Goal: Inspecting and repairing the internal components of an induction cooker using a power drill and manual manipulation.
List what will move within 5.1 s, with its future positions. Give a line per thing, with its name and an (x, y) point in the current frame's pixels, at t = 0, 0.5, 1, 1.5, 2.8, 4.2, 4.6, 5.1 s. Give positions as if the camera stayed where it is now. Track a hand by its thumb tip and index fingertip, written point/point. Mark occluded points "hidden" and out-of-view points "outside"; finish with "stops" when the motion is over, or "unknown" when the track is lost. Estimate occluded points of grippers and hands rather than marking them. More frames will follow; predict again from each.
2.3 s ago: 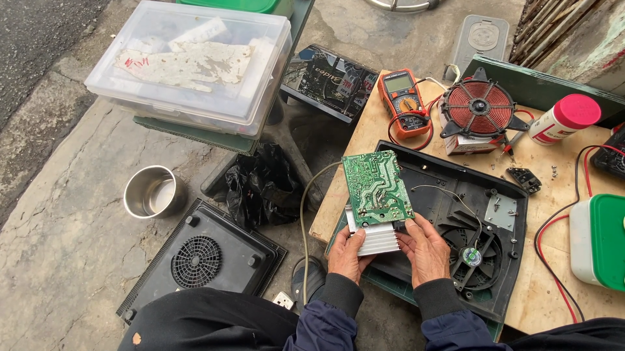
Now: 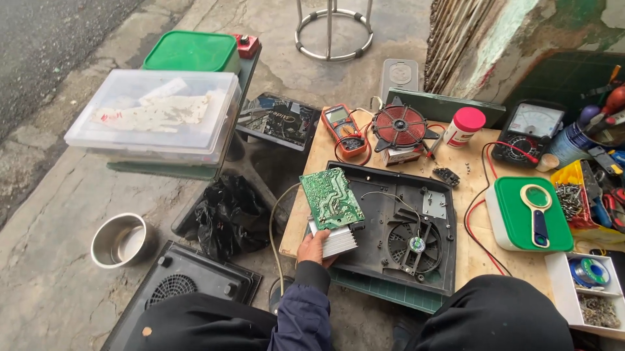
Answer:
yellow and black cordless drill: hidden hidden (478, 181) (432, 218) (415, 227) (425, 212) stops
left hand: (332, 229)/(324, 229) (320, 222)/(315, 222) (301, 226)/(301, 219) (315, 207)/(301, 212) (317, 207)/(309, 221) (336, 220)/(328, 221) (335, 221)/(318, 222) (334, 221)/(319, 225)

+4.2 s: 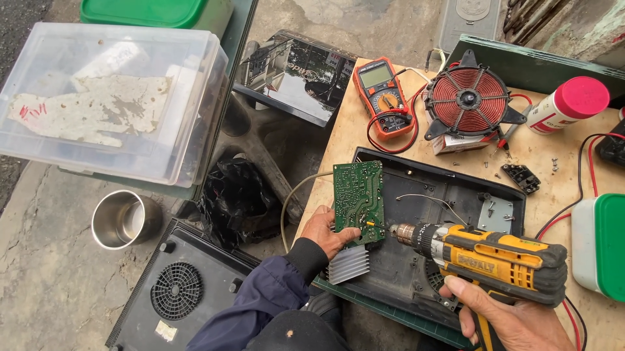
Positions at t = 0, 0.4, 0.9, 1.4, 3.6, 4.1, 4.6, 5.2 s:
green circuit board with heatsink: (356, 214) (355, 215) (356, 215) (357, 214) (373, 221) (356, 216) stops
yellow and black cordless drill: (493, 265) (496, 267) (500, 271) (535, 299) hidden (480, 324) (464, 317) (458, 310)
left hand: (360, 229)/(349, 225) (358, 229)/(337, 226) (358, 229)/(338, 230) (356, 233)/(353, 209) (378, 168)/(369, 187) (338, 262)/(324, 240) (338, 252)/(327, 247) (337, 242)/(336, 234)
right hand: (450, 279)/(442, 291) (452, 278)/(448, 272) (455, 283)/(450, 277) (484, 309)/(484, 281) unknown

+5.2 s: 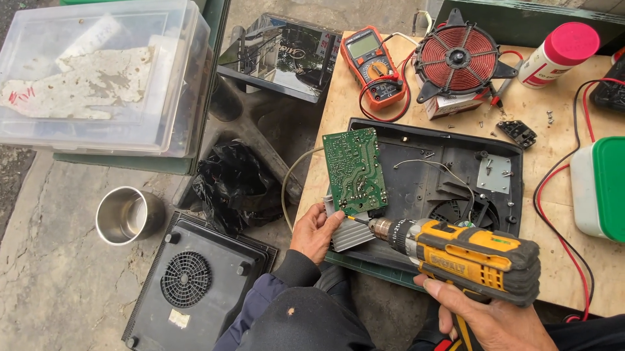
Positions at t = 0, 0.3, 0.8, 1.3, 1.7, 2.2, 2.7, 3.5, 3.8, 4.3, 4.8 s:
yellow and black cordless drill: (467, 261) (461, 257) (463, 234) (461, 241) (463, 243) (466, 244) (486, 250) (582, 262) (604, 264) (547, 255) (491, 246)
left hand: (341, 214)/(340, 207) (338, 213)/(342, 208) (342, 208)/(341, 211) (342, 207)/(343, 205) (342, 207)/(343, 206) (342, 207)/(343, 206) (341, 207)/(343, 204) (399, 214)/(401, 206) (410, 188)/(417, 186) (317, 202)/(317, 190) (342, 209)/(328, 198)
right hand: (430, 283)/(434, 311) (436, 288)/(422, 256) (424, 264)/(415, 238) (420, 268)/(434, 277) (421, 270)/(430, 273) (425, 270)/(427, 269) (442, 279)/(434, 245) (526, 273)/(506, 264) (541, 267)/(517, 263) (496, 269)/(476, 278) (446, 264)/(468, 306)

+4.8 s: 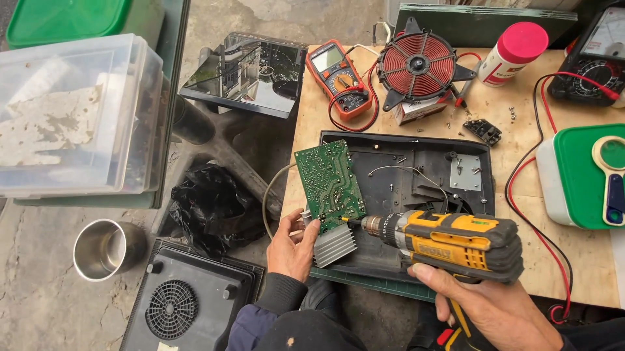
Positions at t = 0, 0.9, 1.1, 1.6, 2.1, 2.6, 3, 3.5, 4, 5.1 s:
yellow and black cordless drill: (456, 248) (456, 244) (457, 243) (446, 239) (429, 208) (423, 213) (429, 211) (435, 220) (491, 232) hidden
left hand: (315, 223)/(303, 212) (331, 220)/(326, 215) (330, 221)/(326, 217) (331, 222)/(326, 216) (328, 222)/(322, 219) (327, 224)/(322, 220) (329, 224)/(325, 220) (328, 223)/(325, 219) (326, 226)/(313, 208) (320, 189)/(324, 186)
right hand: (416, 270)/(440, 310) (419, 266)/(419, 281) (421, 264)/(413, 276) (411, 266)/(413, 271) (407, 248)/(400, 231) (396, 251)/(389, 237) (403, 250)/(396, 237) (407, 260)/(395, 235) (446, 268)/(431, 248) unknown

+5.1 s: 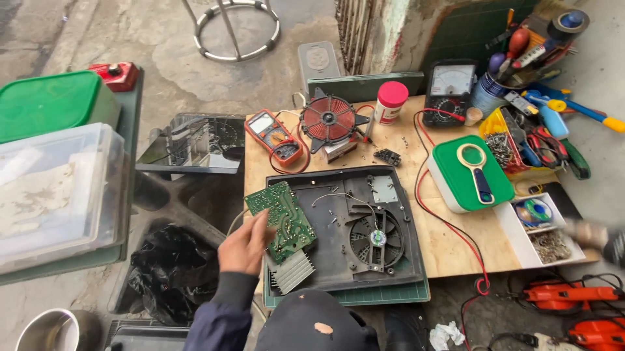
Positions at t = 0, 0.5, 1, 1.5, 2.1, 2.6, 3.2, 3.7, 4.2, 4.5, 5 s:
green circuit board with heatsink: (282, 232) (282, 232) (283, 230) (281, 233) (282, 230) (285, 224) (288, 221) (288, 222) (282, 222) (276, 229) (274, 232)
left hand: (269, 220)/(273, 219) (263, 285)/(263, 280) (268, 268)/(265, 261) (273, 266)/(272, 261) (274, 256)/(274, 250) (288, 257)/(289, 247) (295, 255)/(294, 242) (294, 258)/(291, 243) (280, 258)/(287, 248) (272, 268)/(282, 253) (273, 273)/(272, 257)

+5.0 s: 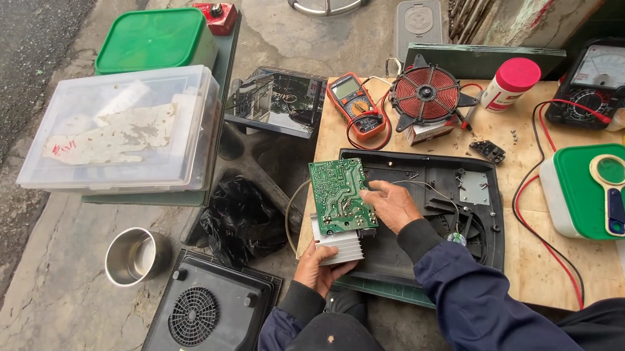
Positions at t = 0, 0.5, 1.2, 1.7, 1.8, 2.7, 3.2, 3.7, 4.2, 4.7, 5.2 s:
right hand: (362, 193)/(368, 185) (359, 199)/(365, 189) (353, 201)/(356, 196) (349, 207)/(348, 202) (350, 207)/(351, 206) (355, 215)/(357, 189) (359, 222)/(361, 195) (357, 221)/(362, 192) (359, 218)/(363, 192) stops

